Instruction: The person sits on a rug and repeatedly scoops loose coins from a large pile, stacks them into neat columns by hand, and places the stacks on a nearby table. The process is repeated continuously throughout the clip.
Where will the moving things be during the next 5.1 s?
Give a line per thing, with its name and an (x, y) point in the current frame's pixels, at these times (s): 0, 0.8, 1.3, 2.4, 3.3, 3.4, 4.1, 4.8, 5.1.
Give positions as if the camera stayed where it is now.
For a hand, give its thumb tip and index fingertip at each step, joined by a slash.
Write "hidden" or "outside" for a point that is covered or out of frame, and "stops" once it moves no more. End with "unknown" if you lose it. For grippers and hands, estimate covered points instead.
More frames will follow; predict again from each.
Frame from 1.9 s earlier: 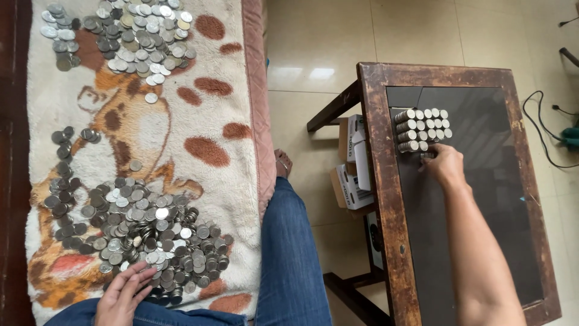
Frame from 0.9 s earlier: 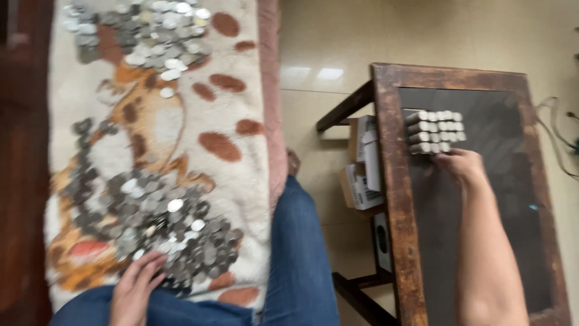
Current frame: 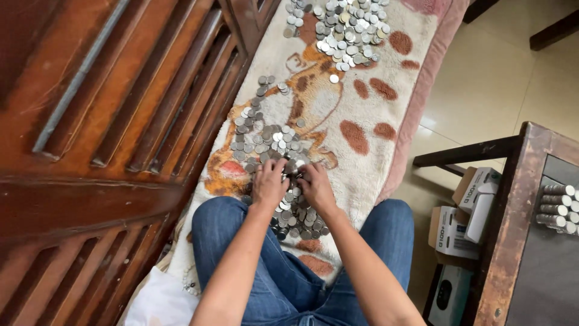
stack of silver coins: hidden (336, 192) (274, 207) (267, 202) (280, 204) (283, 203) (283, 220) (274, 225) (271, 213)
left hand: (289, 181)/(287, 163) (261, 168)/(267, 168) (273, 188)/(277, 191) (262, 178)/(279, 172) (266, 184)/(288, 174) (267, 185)/(290, 174) (283, 208)/(292, 205) (270, 209)/(277, 213) (266, 203)/(275, 194)
right hand: (296, 180)/(299, 170) (341, 172)/(336, 181) (283, 221)/(270, 207) (258, 216)/(264, 192) (290, 200)/(292, 188) (282, 210)/(291, 196) (280, 228)/(285, 215) (279, 218)/(279, 218) (296, 184)/(302, 175)

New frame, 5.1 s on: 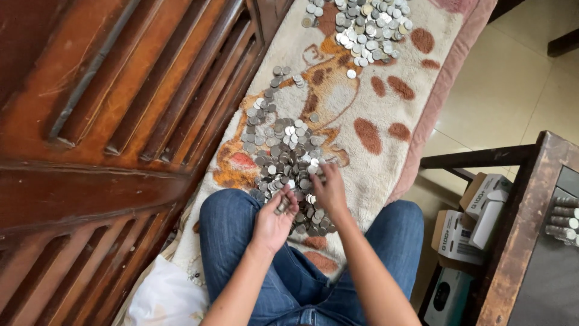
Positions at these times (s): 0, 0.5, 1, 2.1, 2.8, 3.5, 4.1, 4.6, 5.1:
stack of silver coins: (283, 205) (284, 194) (289, 207) (278, 191) (284, 192) (273, 192) (287, 189) (303, 194) (308, 199)
left hand: (280, 194)/(288, 185) (277, 178)/(287, 182) (288, 186)/(294, 183) (276, 177)/(282, 169) (282, 177)/(287, 169) (274, 176)/(277, 173) (285, 177)/(290, 169) (304, 182)/(309, 172) (304, 177)/(320, 181)
right hand: (311, 177)/(316, 167) (310, 173)/(308, 167) (297, 203)/(289, 193) (316, 161)/(310, 154) (297, 187)/(300, 168) (355, 95)/(348, 96) (318, 162)/(317, 154) (338, 182)/(331, 171) (319, 199)/(318, 179)

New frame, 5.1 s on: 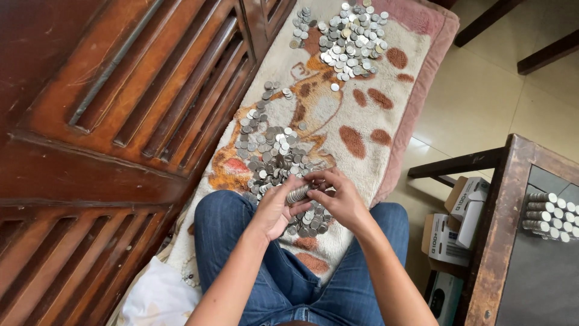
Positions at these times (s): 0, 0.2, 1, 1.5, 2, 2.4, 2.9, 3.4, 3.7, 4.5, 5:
stack of silver coins: (298, 194) (298, 195) (300, 193) (301, 193) (302, 192) (304, 191) (306, 190) (306, 190) (305, 189) (305, 188) (319, 182)
left hand: (294, 173)/(309, 178) (288, 174)/(307, 181) (288, 174)/(308, 181) (290, 173)/(310, 181) (289, 172)/(310, 180) (291, 171)/(315, 176) (290, 169)/(318, 176) (290, 167)/(319, 174) (290, 168)/(318, 175) (288, 168)/(316, 172) (315, 192)/(316, 175)
right hand: (308, 192)/(306, 175) (310, 191)/(309, 178) (307, 194)/(311, 178) (305, 196)/(311, 178) (302, 195)/(312, 176) (302, 195)/(313, 174) (304, 197)/(315, 173) (301, 198)/(315, 172) (301, 199)/(316, 173) (294, 200)/(314, 172) (317, 191)/(322, 169)

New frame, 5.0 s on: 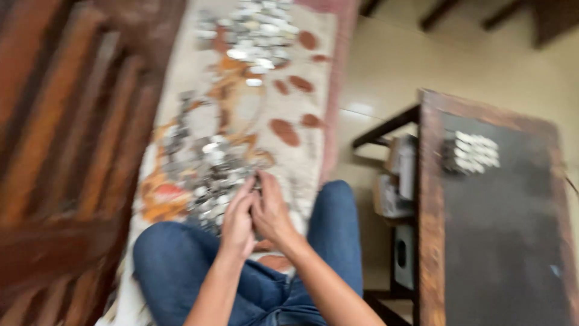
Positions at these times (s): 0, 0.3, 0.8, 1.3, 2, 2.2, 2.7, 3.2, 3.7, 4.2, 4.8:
stack of silver coins: (257, 185) (306, 177) (322, 179) (309, 187) (440, 199) (480, 185) (485, 175) (479, 180) (480, 172) (483, 166) (483, 166)
left hand: (256, 196)/(253, 178) (269, 187)/(274, 166) (316, 192)/(316, 185) (318, 203)/(314, 202) (265, 189)/(269, 184) (258, 185)/(262, 181) (234, 186)/(237, 183) (237, 188)/(240, 184) (229, 192)/(232, 189) (208, 189)/(214, 189) (186, 187)/(196, 178)
right hand: (257, 194)/(256, 171) (313, 185)/(305, 159) (338, 171)/(318, 160) (320, 184)/(304, 173) (426, 202)/(428, 192) (482, 176)/(481, 172) (477, 176)/(480, 173) (472, 185)/(482, 175) (467, 173)/(471, 171) (447, 171)/(440, 165) (240, 184)/(245, 172)

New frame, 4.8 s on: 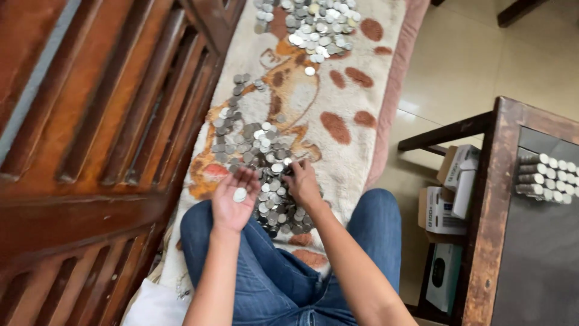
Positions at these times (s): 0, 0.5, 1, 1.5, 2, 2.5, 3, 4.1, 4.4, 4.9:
stack of silver coins: hidden (263, 194) (259, 194) (264, 192) (264, 191) (262, 195) (259, 193) (280, 201) (280, 198) (284, 202)
left hand: (232, 175)/(242, 167) (255, 179)/(263, 182) (258, 179)/(266, 177) (258, 178)/(267, 175) (264, 178)/(268, 174) (268, 181)/(268, 175) (263, 179)/(268, 170) (280, 184)/(289, 178) (282, 185)/(289, 174) (284, 188)/(296, 180)
right hand: (283, 177)/(289, 166) (272, 189)/(265, 177) (290, 168)/(290, 161) (258, 200)/(264, 178) (290, 203)/(293, 179) (304, 184)/(303, 177) (312, 176)/(308, 171) (322, 179)/(313, 171) (310, 191)/(301, 181) (296, 201)/(294, 185)

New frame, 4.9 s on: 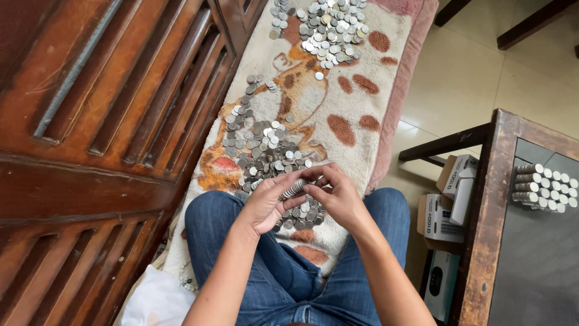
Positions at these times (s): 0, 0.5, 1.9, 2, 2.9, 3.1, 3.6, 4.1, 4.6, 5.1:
stack of silver coins: (293, 188) (291, 190) (300, 188) (300, 188) (300, 187) (300, 187) (301, 186) (302, 185) (323, 175) (453, 212)
left hand: (294, 175)/(305, 170) (285, 167)/(305, 172) (292, 166)/(312, 171) (294, 166)/(313, 172) (291, 166)/(310, 171) (290, 166)/(309, 171) (289, 165)/(310, 170) (288, 163)/(313, 167) (310, 158)/(319, 157) (326, 174)/(337, 170)
right hand: (305, 187)/(303, 173) (304, 189)/(308, 174) (300, 194)/(314, 174) (300, 193)/(314, 173) (295, 194)/(313, 172) (294, 195)/(313, 173) (292, 194)/(313, 172) (291, 196)/(312, 171) (325, 182)/(329, 161) (456, 215)/(449, 201)

